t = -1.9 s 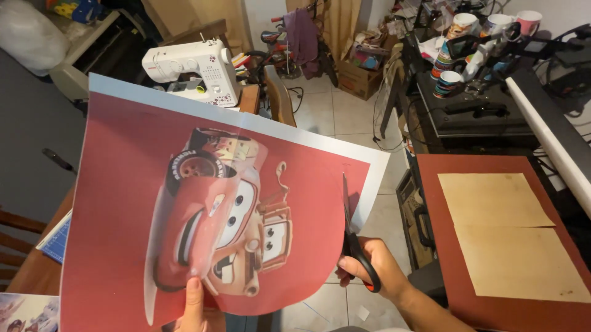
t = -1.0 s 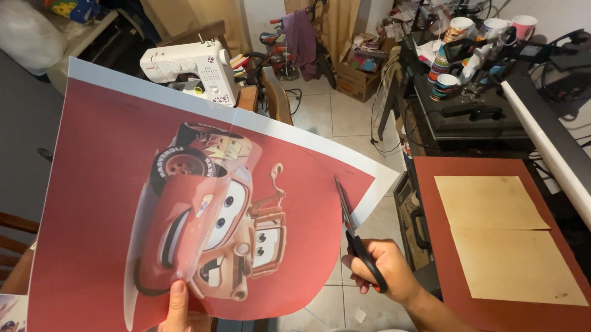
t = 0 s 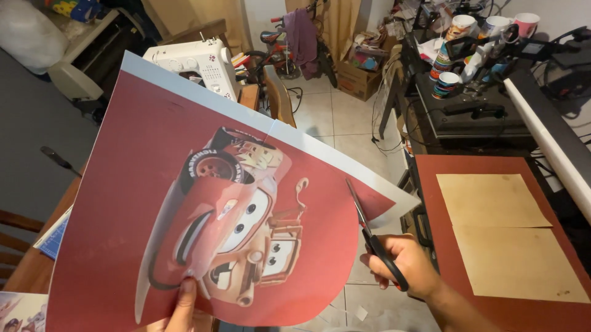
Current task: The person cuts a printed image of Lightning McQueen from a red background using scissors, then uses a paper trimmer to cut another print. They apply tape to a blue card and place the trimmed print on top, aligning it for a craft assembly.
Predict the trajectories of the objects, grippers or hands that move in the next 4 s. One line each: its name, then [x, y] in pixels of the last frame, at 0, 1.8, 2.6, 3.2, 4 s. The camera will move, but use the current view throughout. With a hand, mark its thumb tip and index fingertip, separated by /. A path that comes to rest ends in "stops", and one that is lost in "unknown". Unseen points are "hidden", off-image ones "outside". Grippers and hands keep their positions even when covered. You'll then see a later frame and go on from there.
red Lightning McQueen and Mater print: [208, 214] [218, 217] [224, 219] [237, 225] [246, 232]
black and red scissors: [372, 240] [388, 241] [391, 243] [391, 245] [395, 249]
left hand: [187, 284]/[192, 324] [188, 282]/[193, 258] [184, 283]/[191, 269] [179, 277]/[192, 282] [197, 286]/[202, 271]
right hand: [365, 257]/[379, 266] [384, 258]/[406, 264] [386, 262]/[418, 264] [384, 261]/[415, 264] [390, 267]/[408, 264]

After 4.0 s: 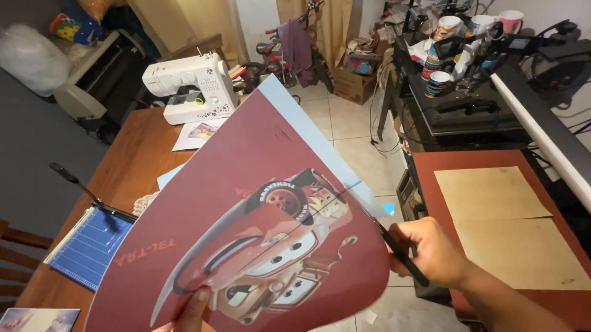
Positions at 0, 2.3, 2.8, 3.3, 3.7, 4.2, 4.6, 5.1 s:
red Lightning McQueen and Mater print: [249, 235] hidden hidden [288, 212] [248, 227] [214, 258] [155, 288] outside
black and red scissors: [394, 244] [391, 222] [395, 217] [396, 185] [317, 185] [245, 195] [187, 196] [181, 265]
right hand: [390, 262]/[408, 258] [367, 230]/[374, 232] [368, 222]/[358, 213] [385, 218]/[375, 209] [322, 205]/[303, 206] [241, 213]/[256, 209] [190, 217]/[193, 216] [186, 279]/[192, 278]

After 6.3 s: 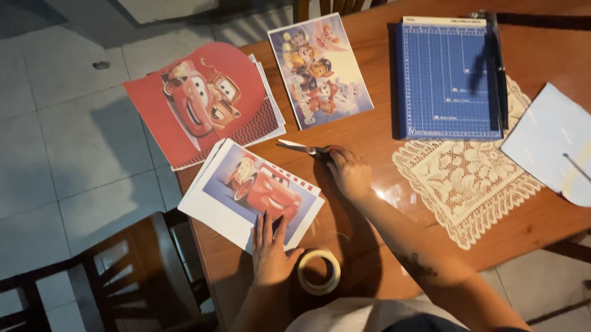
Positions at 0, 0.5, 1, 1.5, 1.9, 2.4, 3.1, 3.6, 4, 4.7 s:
blue Lightning McQueen print with white border: [251, 198] [251, 199] [250, 199] [243, 199] [240, 200] [257, 203] [372, 200] [381, 196] [398, 197] [398, 197]
Noah checkered-flag print: hidden hidden hidden [295, 219] [295, 219] [360, 145] [484, 132] [509, 127] [479, 135] [424, 99]
left hand: [302, 248]/[284, 215] [296, 244]/[289, 227] [276, 237]/[275, 237] [267, 238]/[268, 240] [268, 246]/[266, 246] [283, 257]/[281, 254] [379, 255]/[380, 246] [395, 250]/[390, 248] [407, 179]/[393, 170] [376, 133]/[368, 136]
right hand: [330, 164]/[331, 156] [316, 202]/[315, 199] [322, 199]/[322, 190] [315, 205]/[314, 193] [315, 200]/[316, 200] [428, 190]/[425, 191] [561, 190]/[553, 188] outside/[590, 172] [570, 165]/[567, 162] [545, 98]/[535, 97]

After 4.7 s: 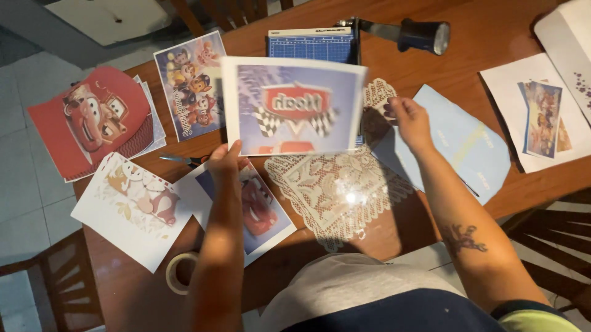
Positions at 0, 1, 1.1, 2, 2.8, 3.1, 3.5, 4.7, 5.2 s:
Noah checkered-flag print: [294, 107] [285, 111] [287, 111] [306, 179] [331, 169] [333, 173] stops
blue guillotine paper trimmer: [312, 53] [317, 82] [320, 82] [329, 146] [327, 159] stops
left hand: [239, 142]/[238, 145] [255, 166]/[255, 153] [255, 139]/[243, 130] [272, 186]/[265, 183] [307, 179]/[296, 181] [326, 167]/[314, 150] [336, 156]/[328, 130] [338, 151]/[328, 124] [337, 151]/[328, 123]
right hand: [391, 102]/[390, 101] [354, 120]/[364, 105] [356, 120]/[366, 106] [374, 178]/[380, 162] [386, 192]/[385, 193] [382, 146]/[382, 150] [363, 110]/[365, 115] stops

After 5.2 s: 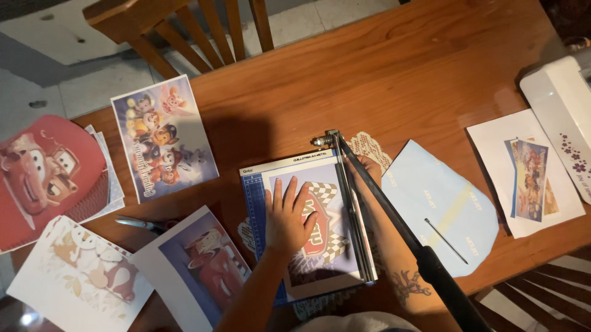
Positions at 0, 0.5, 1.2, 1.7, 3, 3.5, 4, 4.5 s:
blue guillotine paper trimmer: [305, 227] [305, 227] [313, 232] [303, 226] [298, 244] [298, 227] stops
right hand: [346, 159]/[349, 166] [359, 223]/[359, 224] outside/[412, 291] [393, 331]/[397, 303] [406, 321]/[444, 297] [375, 257]/[382, 246] [365, 243]/[367, 234] [358, 225]/[358, 221]

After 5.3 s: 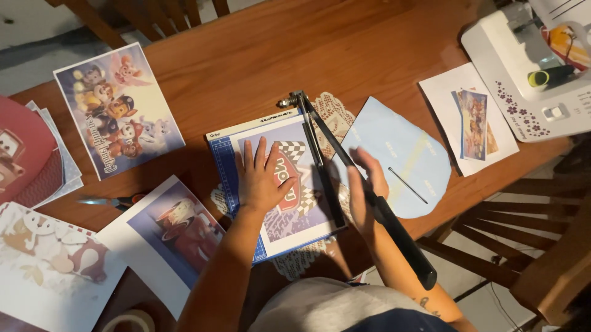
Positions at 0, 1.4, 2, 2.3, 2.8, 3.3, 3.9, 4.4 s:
left hand: [295, 179]/[276, 144] [294, 178]/[275, 143] [295, 178]/[276, 143] [296, 177]/[276, 143] [294, 174]/[276, 142] [290, 165]/[275, 134] stops
right hand: [350, 166]/[356, 150] [330, 170]/[327, 170] [328, 170]/[326, 171] [329, 170]/[328, 170] [322, 141]/[321, 144] [310, 116]/[313, 123] [312, 118]/[313, 124] [314, 126]/[316, 133]

